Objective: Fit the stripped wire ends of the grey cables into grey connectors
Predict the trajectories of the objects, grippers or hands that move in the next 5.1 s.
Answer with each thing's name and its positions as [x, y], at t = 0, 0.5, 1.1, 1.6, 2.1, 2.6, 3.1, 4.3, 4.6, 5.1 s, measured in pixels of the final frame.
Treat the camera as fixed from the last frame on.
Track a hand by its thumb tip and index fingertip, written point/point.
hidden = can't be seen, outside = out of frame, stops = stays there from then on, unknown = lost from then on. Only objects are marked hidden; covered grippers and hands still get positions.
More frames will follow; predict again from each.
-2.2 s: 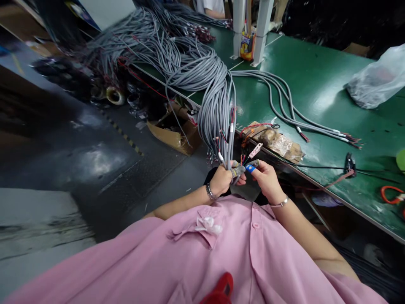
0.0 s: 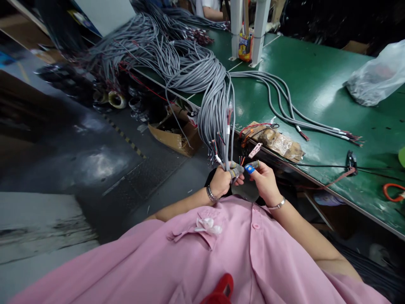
bunch of grey cables with stripped ends: [228, 158] [227, 158] [230, 160] [229, 160] [226, 161] [226, 160] [231, 152] stops
right hand: [248, 168]/[249, 169] [248, 166]/[247, 167] [243, 169]/[246, 171] [243, 170]/[244, 173] [245, 171]/[243, 170] [245, 167]/[246, 168] [262, 149]/[254, 155] [270, 147]/[255, 154] [262, 146]/[255, 152] [264, 144]/[255, 150]

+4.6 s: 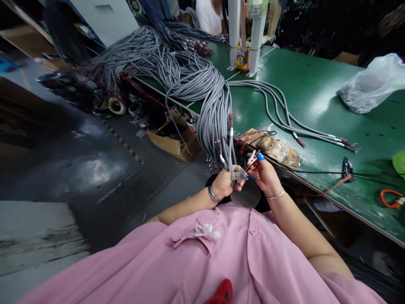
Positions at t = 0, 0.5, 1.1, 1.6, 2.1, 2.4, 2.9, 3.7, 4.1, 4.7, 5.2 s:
bunch of grey cables with stripped ends: [230, 160] [232, 158] [230, 160] [230, 159] [229, 160] [228, 160] [228, 161] [225, 161] [226, 161] [230, 166] [232, 168]
left hand: [245, 173]/[242, 176] [246, 172]/[244, 175] [244, 174]/[242, 177] [246, 172]/[245, 174] [245, 173]/[242, 176] [245, 174]/[242, 176] [245, 172]/[243, 173] [242, 168]/[241, 169] [244, 171]/[240, 173] [246, 182]/[241, 183] [248, 184]/[244, 184]
right hand: [261, 154]/[253, 159] [262, 151]/[254, 157] [261, 155]/[253, 158] [262, 152]/[253, 158] [268, 153]/[253, 159] [261, 154]/[254, 158] [260, 152]/[253, 156] [260, 154]/[254, 157] [259, 153]/[254, 155] [249, 177]/[248, 176] [250, 182]/[248, 178]

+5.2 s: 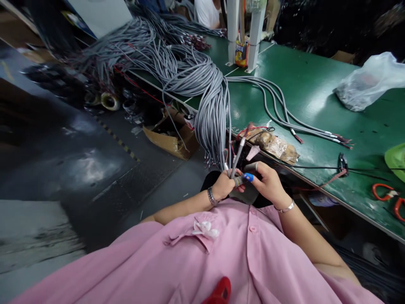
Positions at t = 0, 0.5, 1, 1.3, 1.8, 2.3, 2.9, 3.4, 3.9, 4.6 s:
bunch of grey cables with stripped ends: [232, 164] [230, 162] [225, 160] [226, 159] [224, 159] [221, 160] [230, 152] [229, 154] stops
left hand: [247, 179]/[242, 179] [246, 178]/[243, 180] [242, 172]/[239, 175] [242, 173]/[239, 176] [241, 171]/[238, 174] [238, 170]/[235, 172] [246, 165]/[245, 166] stops
right hand: [249, 177]/[247, 173] [246, 174]/[246, 176] [244, 169]/[245, 172] [241, 169]/[241, 171] [242, 168]/[244, 171] [248, 166]/[245, 169] [259, 149]/[252, 156] stops

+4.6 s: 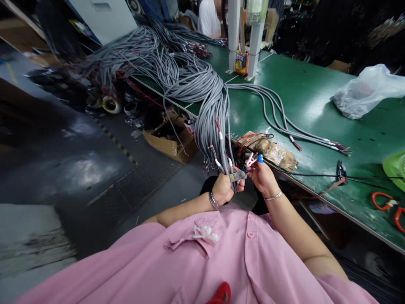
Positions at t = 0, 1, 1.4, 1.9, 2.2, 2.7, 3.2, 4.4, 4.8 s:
bunch of grey cables with stripped ends: [225, 161] [225, 161] [224, 163] [225, 162] [224, 164] [230, 168] [227, 166] [227, 161] [226, 162]
left hand: [242, 173]/[241, 174] [241, 173]/[241, 174] [242, 176]/[240, 178] [243, 173]/[241, 174] [242, 176]/[239, 177] [246, 185]/[242, 186] [243, 179]/[241, 182] [245, 173]/[243, 175] [243, 175]/[241, 177]
right hand: [260, 156]/[250, 161] [266, 154]/[251, 160] [259, 158]/[251, 159] [258, 156]/[251, 158] [256, 167]/[247, 171] [243, 178]/[243, 180] [244, 176]/[244, 178] [259, 155]/[252, 161] [265, 155]/[251, 161]

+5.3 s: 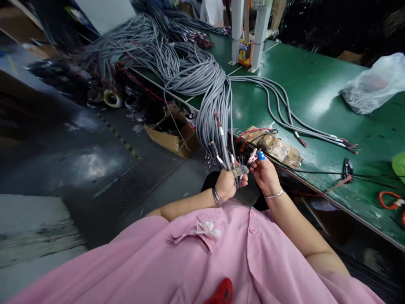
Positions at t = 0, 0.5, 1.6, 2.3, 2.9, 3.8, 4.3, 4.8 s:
bunch of grey cables with stripped ends: [226, 158] [227, 157] [225, 160] [228, 156] [223, 159] [225, 158] [210, 164] [219, 167]
left hand: [246, 167]/[243, 169] [246, 168]/[244, 171] [243, 173]/[240, 175] [246, 169]/[244, 170] [242, 171]/[240, 172] [244, 170]/[241, 172] [226, 171]/[233, 174] [235, 177]/[238, 177]
right hand: [261, 153]/[257, 160] [264, 149]/[256, 154] [251, 171]/[251, 174] [263, 150]/[254, 154] [264, 152]/[254, 158] [265, 154]/[254, 158] unknown

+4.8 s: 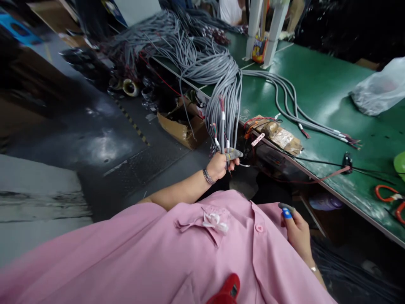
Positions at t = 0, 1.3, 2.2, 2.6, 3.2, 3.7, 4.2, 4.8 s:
bunch of grey cables with stripped ends: [224, 144] [206, 152] [235, 151] [238, 148] [233, 145] [230, 143] [233, 142] [231, 140]
left hand: [238, 153]/[241, 156] [209, 154]/[216, 158] [248, 168]/[245, 170] [254, 162]/[250, 165] [249, 158]/[244, 164] [245, 154]/[241, 160] [245, 158]/[240, 164] [244, 154]/[241, 160]
right hand: [282, 210]/[277, 203] [267, 170]/[265, 166] [247, 161]/[248, 162] [253, 158]/[253, 157] [250, 157]/[250, 158] [249, 157]/[249, 159] [246, 153]/[246, 155] [248, 151]/[247, 153]

